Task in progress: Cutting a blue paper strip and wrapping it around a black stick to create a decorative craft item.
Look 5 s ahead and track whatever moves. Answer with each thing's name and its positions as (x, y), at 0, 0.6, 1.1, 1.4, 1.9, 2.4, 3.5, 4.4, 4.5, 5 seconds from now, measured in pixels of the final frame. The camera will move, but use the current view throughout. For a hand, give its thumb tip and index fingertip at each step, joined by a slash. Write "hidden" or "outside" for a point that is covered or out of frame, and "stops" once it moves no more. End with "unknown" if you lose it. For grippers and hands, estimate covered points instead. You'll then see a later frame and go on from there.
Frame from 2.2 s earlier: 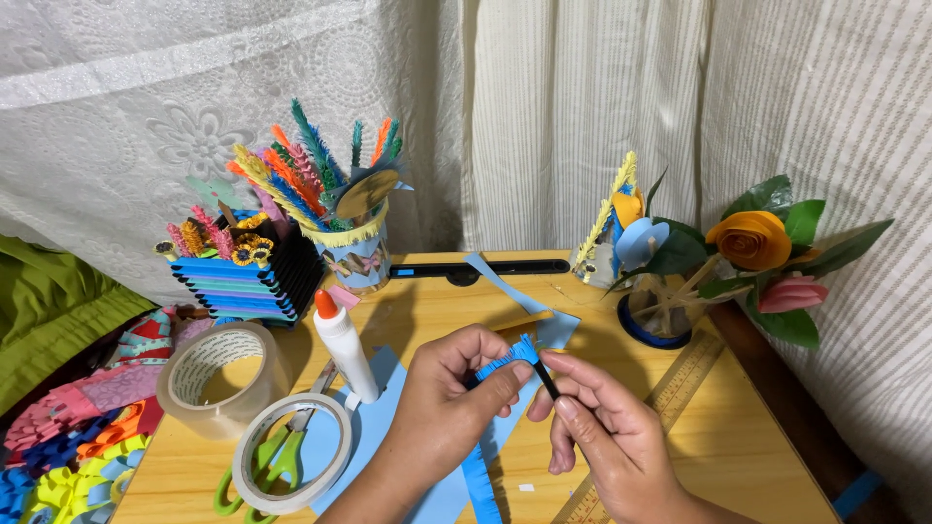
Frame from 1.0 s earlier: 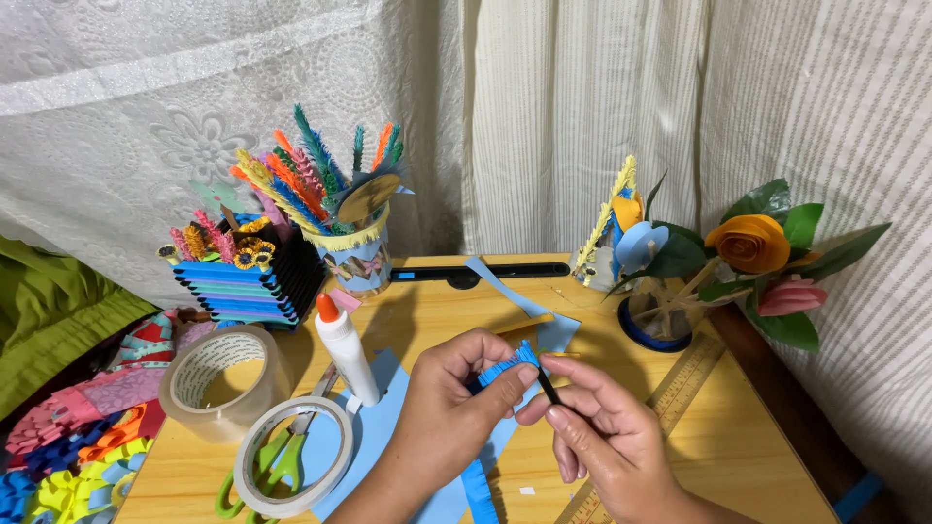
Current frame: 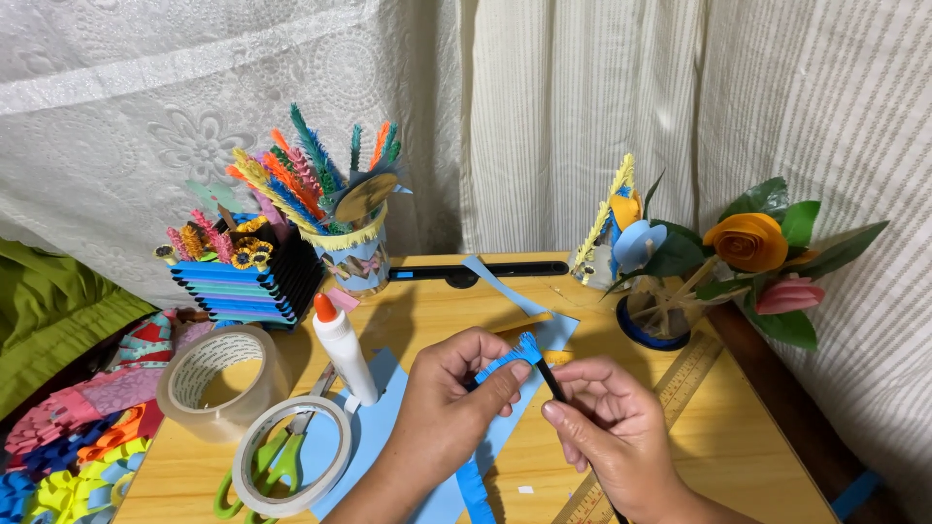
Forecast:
thin black stick: (572, 422) (568, 422) (564, 426) (561, 433) (553, 438) (543, 434) stops
fringed bright blue paper strip: (467, 472) (467, 469) (470, 470) (472, 464) (471, 459) (469, 455) (470, 455) stops
left hand: (527, 366)/(518, 372) (526, 366)/(515, 371) (530, 367)/(518, 376) (531, 366)/(519, 383) (526, 359)/(515, 377) (516, 354)/(511, 367) (525, 360)/(524, 373) (516, 351)/(514, 363) stops
right hand: (550, 409)/(554, 380) (554, 406)/(557, 368) (553, 405)/(553, 377) (552, 404)/(542, 374) (537, 418)/(532, 354) (534, 418)/(529, 347) (535, 413)/(539, 336) (531, 418)/(534, 347) stops

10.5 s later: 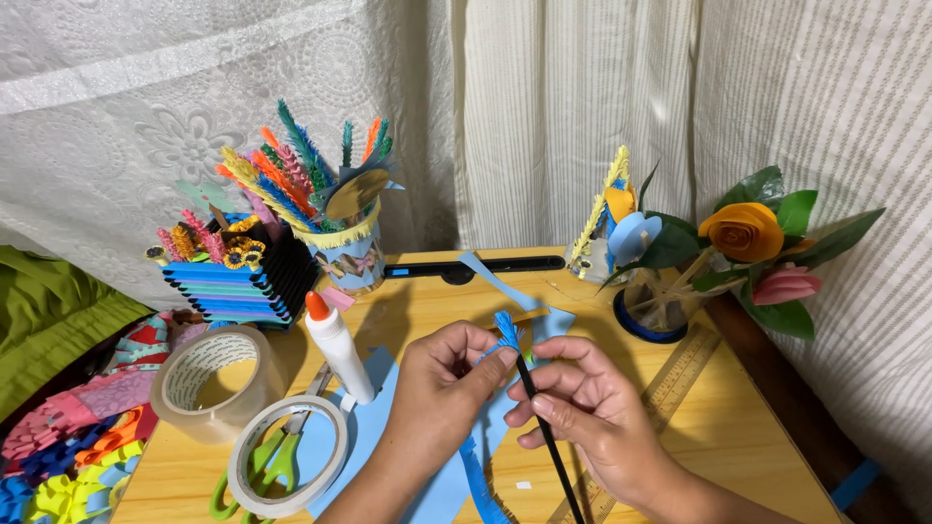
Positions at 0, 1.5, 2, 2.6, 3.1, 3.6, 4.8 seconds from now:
right hand: (536, 403)/(535, 357) (531, 407)/(530, 350) (531, 407)/(530, 348) (534, 407)/(532, 348) (536, 407)/(527, 344) (523, 420)/(520, 363) (533, 408)/(530, 345)

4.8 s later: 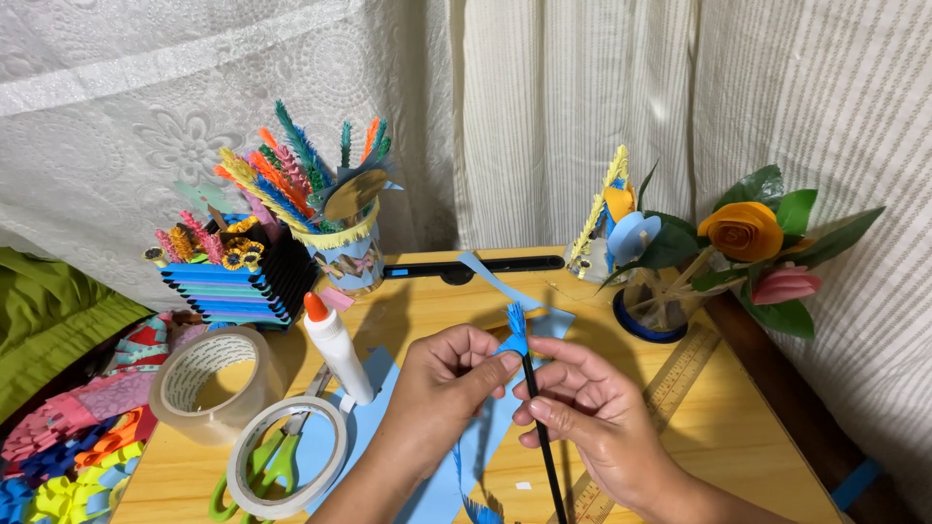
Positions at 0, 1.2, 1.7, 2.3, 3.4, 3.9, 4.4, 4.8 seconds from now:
fringed bright blue paper strip: (457, 454) (464, 456) (469, 459) (473, 445) (496, 351) stops
left hand: (514, 356)/(504, 369) (522, 358)/(509, 368) (522, 354)/(513, 367) (516, 357)/(506, 344) (515, 355)/(488, 325) (516, 355)/(489, 324) (518, 356)/(490, 317) (520, 353)/(490, 312)

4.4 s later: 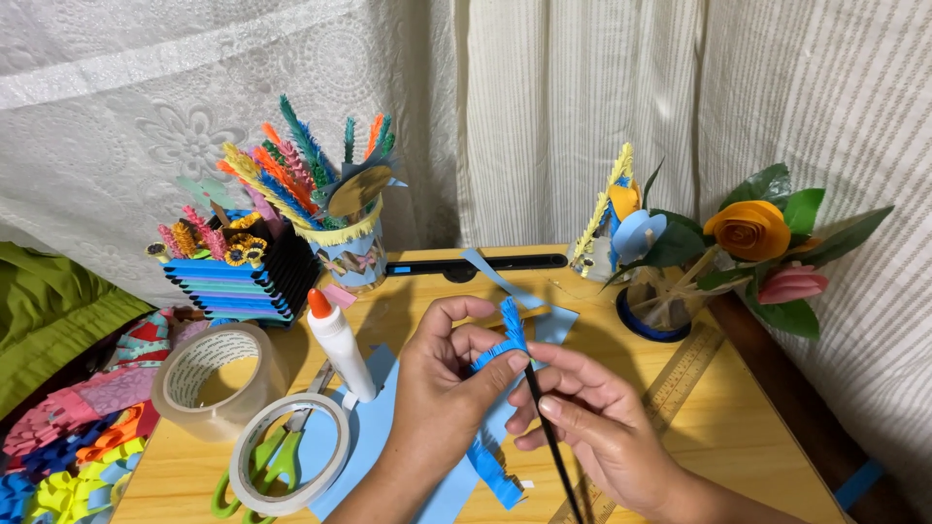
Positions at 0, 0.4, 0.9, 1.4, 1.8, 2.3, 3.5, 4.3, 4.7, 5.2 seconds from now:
fringed bright blue paper strip: (495, 351) (499, 350) (498, 354) (497, 355) (499, 357) (509, 349) (517, 352) (518, 347) (531, 347) (531, 350)
right hand: (547, 405)/(527, 349) (541, 407)/(534, 348) (544, 398)/(545, 342) (546, 397)/(543, 336) (543, 402)/(529, 336) (538, 408)/(535, 351) (549, 400)/(542, 325) (538, 412)/(535, 362) (548, 397)/(547, 345) (549, 396)/(550, 348)

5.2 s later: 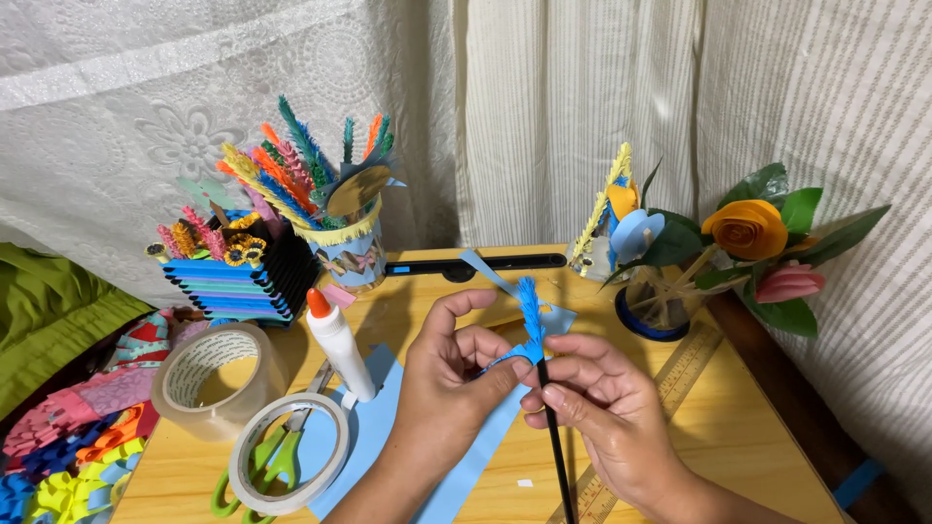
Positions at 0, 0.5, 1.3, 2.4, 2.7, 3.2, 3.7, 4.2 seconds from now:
right hand: (549, 395)/(550, 347) (550, 395)/(554, 353) (553, 393)/(548, 355) (553, 396)/(544, 369) (538, 410)/(535, 366) (543, 396)/(547, 350) stops

